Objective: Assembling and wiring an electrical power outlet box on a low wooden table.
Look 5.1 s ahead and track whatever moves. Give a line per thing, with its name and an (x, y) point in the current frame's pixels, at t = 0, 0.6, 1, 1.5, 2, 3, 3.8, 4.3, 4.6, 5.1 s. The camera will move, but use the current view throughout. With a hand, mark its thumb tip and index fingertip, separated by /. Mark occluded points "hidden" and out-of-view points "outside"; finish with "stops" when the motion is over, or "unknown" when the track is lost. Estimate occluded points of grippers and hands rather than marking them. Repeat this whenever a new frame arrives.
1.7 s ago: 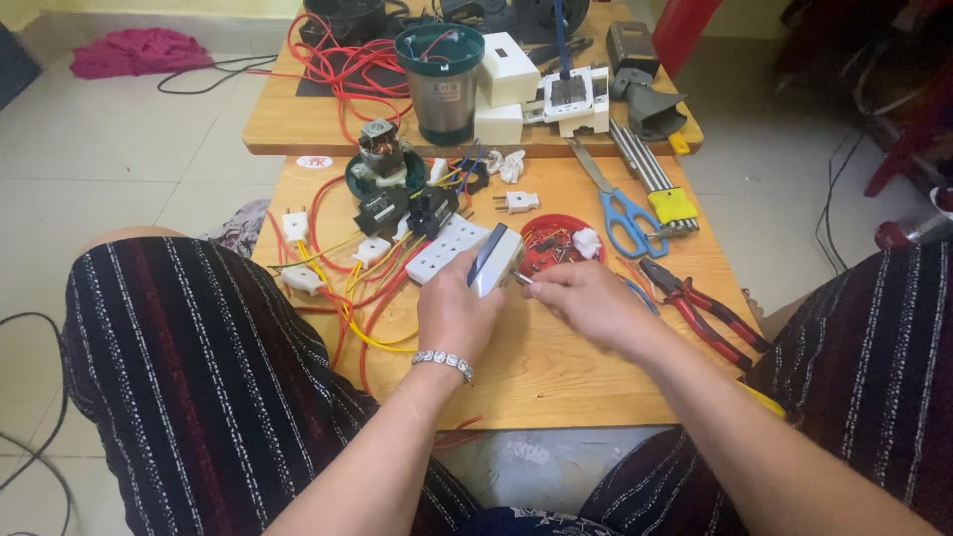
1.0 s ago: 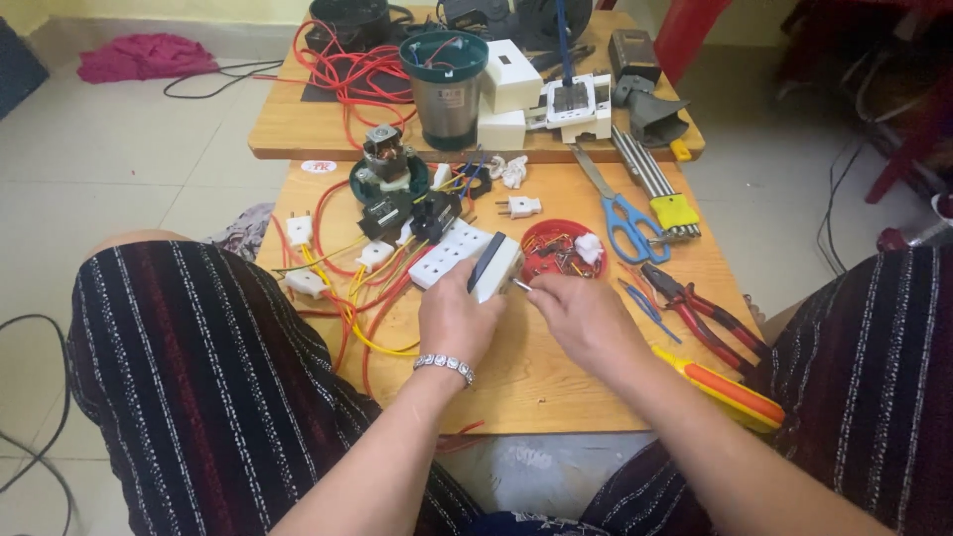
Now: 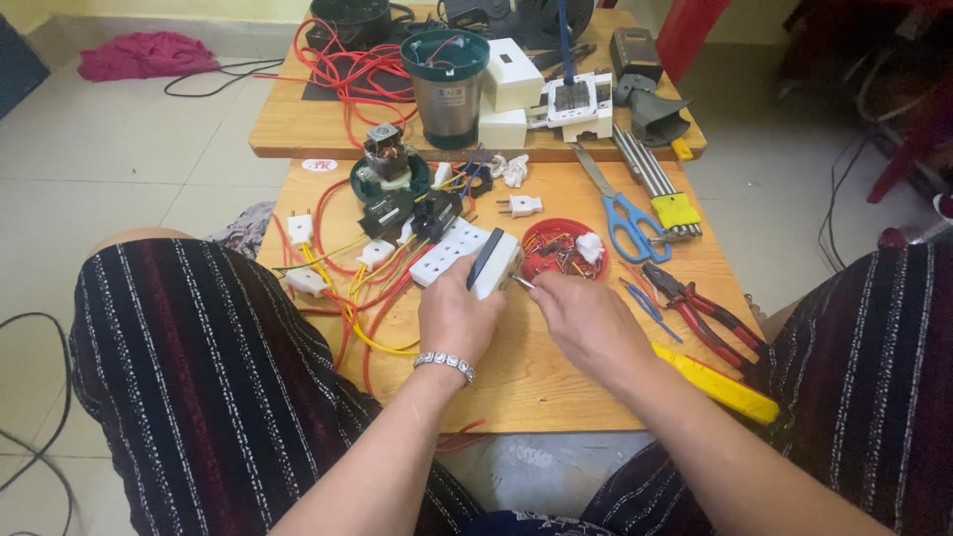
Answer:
cream outlet box with black base: (494, 264) (491, 261) (491, 259) (497, 260) (496, 276) (499, 293) (504, 282) stops
yellow and red screwdriver: (661, 353) (525, 277) (672, 353) (531, 285) (560, 234) (580, 213) stops
left hand: (499, 293)/(471, 257) (504, 290)/(478, 258) (497, 288)/(466, 257) (500, 291)/(476, 253) (520, 274)/(495, 264) (521, 264)/(504, 280) (520, 264)/(499, 269) stops
right hand: (541, 295)/(532, 300) (534, 282)/(538, 305) (542, 294)/(535, 294) (546, 289)/(539, 305) (570, 253)/(559, 243) (617, 234)/(613, 219) (624, 243)/(596, 241) (624, 239)/(615, 222) (601, 246)/(589, 238) (591, 255)/(582, 252)

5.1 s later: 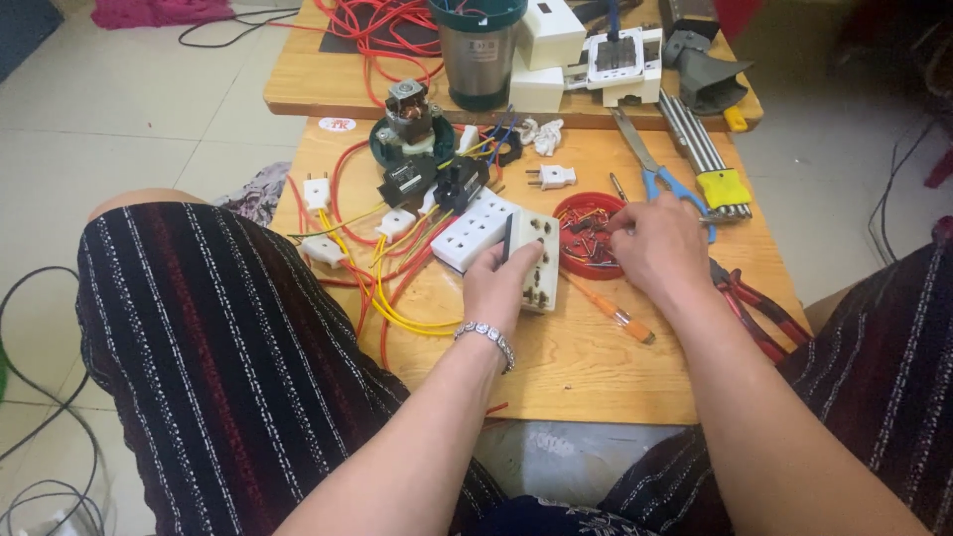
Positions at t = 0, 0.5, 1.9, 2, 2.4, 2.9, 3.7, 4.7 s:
cream outlet box with black base: (533, 261) (534, 261) (532, 248) (531, 244) (541, 238) (541, 236) (534, 239) (532, 230)
small metal screw: hidden hidden (583, 223) (577, 227) (581, 239) (570, 249) (558, 268) hidden
left hand: (549, 245)/(520, 247) (549, 245)/(521, 248) (543, 227)/(518, 232) (538, 226)/(518, 230) (532, 218)/(524, 227) (534, 221)/(522, 227) (539, 222)/(521, 225) (548, 229)/(517, 221)
right hand: (621, 235)/(612, 231) (599, 243)/(599, 241) (592, 233)/(591, 213) (590, 233)/(589, 215) (592, 237)/(590, 230) (579, 258)/(574, 243) (571, 269)/(573, 264) (563, 272)/(569, 274)

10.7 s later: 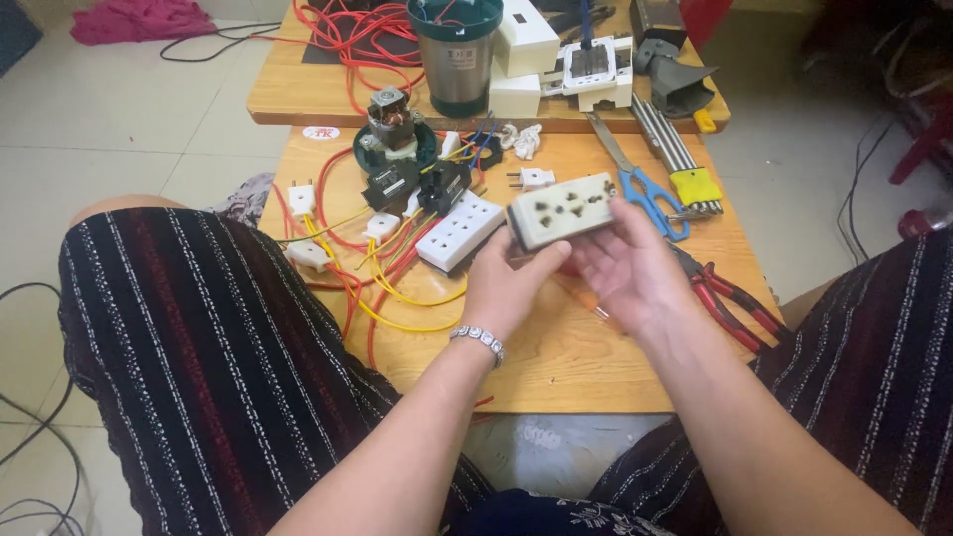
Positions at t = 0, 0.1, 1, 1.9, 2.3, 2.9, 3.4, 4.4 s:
cream outlet box with black base: (564, 210) (573, 208) (527, 255) (520, 235) (519, 236) (521, 234) (525, 236) (528, 238)
thin orange tester screwdriver: (590, 304) (590, 304) (588, 301) (584, 276) (585, 277) (590, 281) (584, 290) (600, 298)
left hand: (574, 246)/(541, 231) (567, 246)/(535, 248) (546, 246)/(509, 219) (530, 254)/(513, 213) (531, 254)/(511, 214) (542, 253)/(517, 219) (544, 258)/(520, 226) (547, 261)/(527, 230)
right hand: (612, 192)/(604, 210) (626, 190)/(619, 210) (591, 322)/(613, 301) (601, 295)/(592, 291) (599, 291)/(588, 295) (590, 299)/(599, 288) (595, 289)/(580, 304) (601, 284)/(579, 288)

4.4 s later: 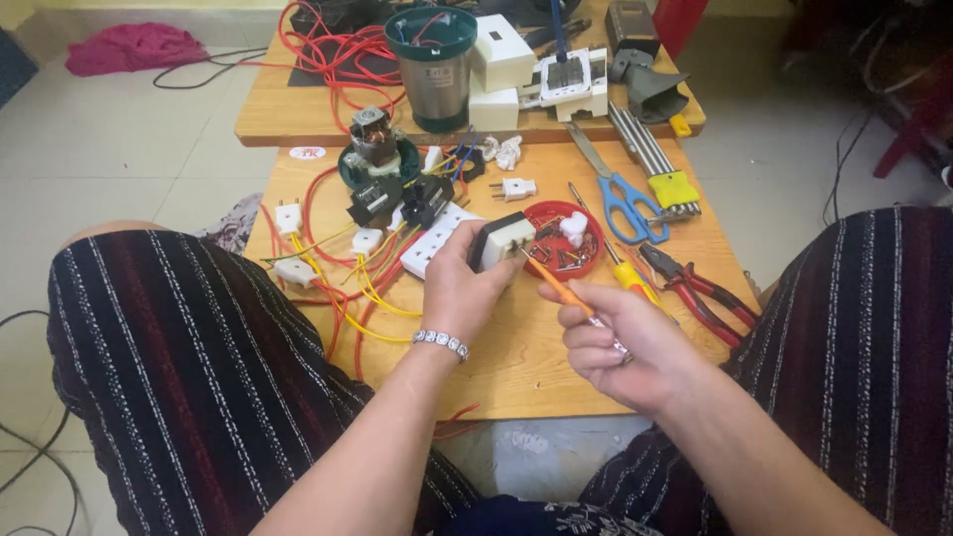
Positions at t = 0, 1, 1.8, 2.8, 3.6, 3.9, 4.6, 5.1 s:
thin orange tester screwdriver: (570, 299) (544, 280) (545, 283) (561, 302) (561, 303) (563, 302) (557, 261) (571, 298)
left hand: (521, 266)/(501, 236) (509, 257)/(490, 229) (512, 262)/(492, 231) (514, 261)/(493, 232) (516, 262)/(499, 233) (515, 262)/(499, 234) (503, 231)/(477, 222) (486, 209)/(467, 222)
right hand: (572, 286)/(551, 291) (559, 280)/(541, 280) (557, 292)/(541, 276) (557, 288)/(544, 287) (555, 279)/(532, 285) (556, 277)/(535, 285) (553, 261)/(544, 252) (522, 292)/(537, 285)

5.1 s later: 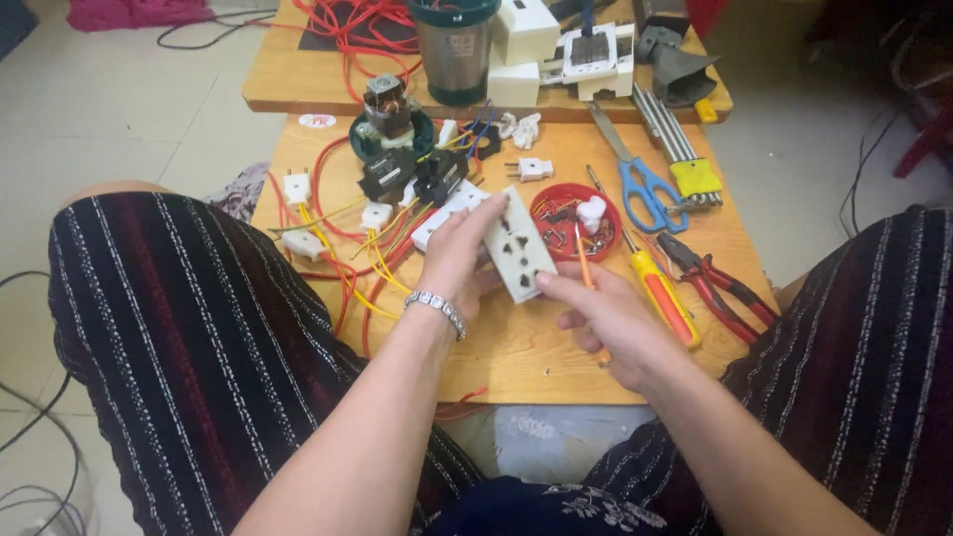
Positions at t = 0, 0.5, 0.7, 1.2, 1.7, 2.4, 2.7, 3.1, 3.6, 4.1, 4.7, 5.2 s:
cream outlet box with black base: (515, 244) (506, 254) (520, 256) (549, 234) (542, 233) (531, 218) (450, 168) (412, 161) (409, 186) (380, 211) stops
thin orange tester screwdriver: (588, 286) (572, 298) (577, 298) (591, 297) (580, 300) (579, 290) (581, 283) (582, 278) (574, 279) (565, 282) (560, 292) (559, 292)
left hand: (506, 191)/(484, 204) (500, 197)/(479, 214) (517, 194)/(502, 219) (590, 257)/(559, 272) (574, 250)/(537, 262) (544, 225)/(516, 228) (467, 199)/(428, 176) (416, 195)/(388, 165) (407, 227)/(387, 188) (471, 253)/(443, 166) (465, 256)/(442, 158) (443, 259)/(452, 171)
right hand: (540, 277)/(553, 271) (525, 285)/(536, 271) (532, 279)/(540, 275) (580, 230)/(561, 261) (567, 236)/(546, 264) (540, 258)/(543, 262) (543, 268)/(545, 259) (542, 273)/(545, 262) (536, 279)/(538, 266) (533, 289)/(532, 277) (534, 298)/(525, 291) (536, 301)/(528, 294)

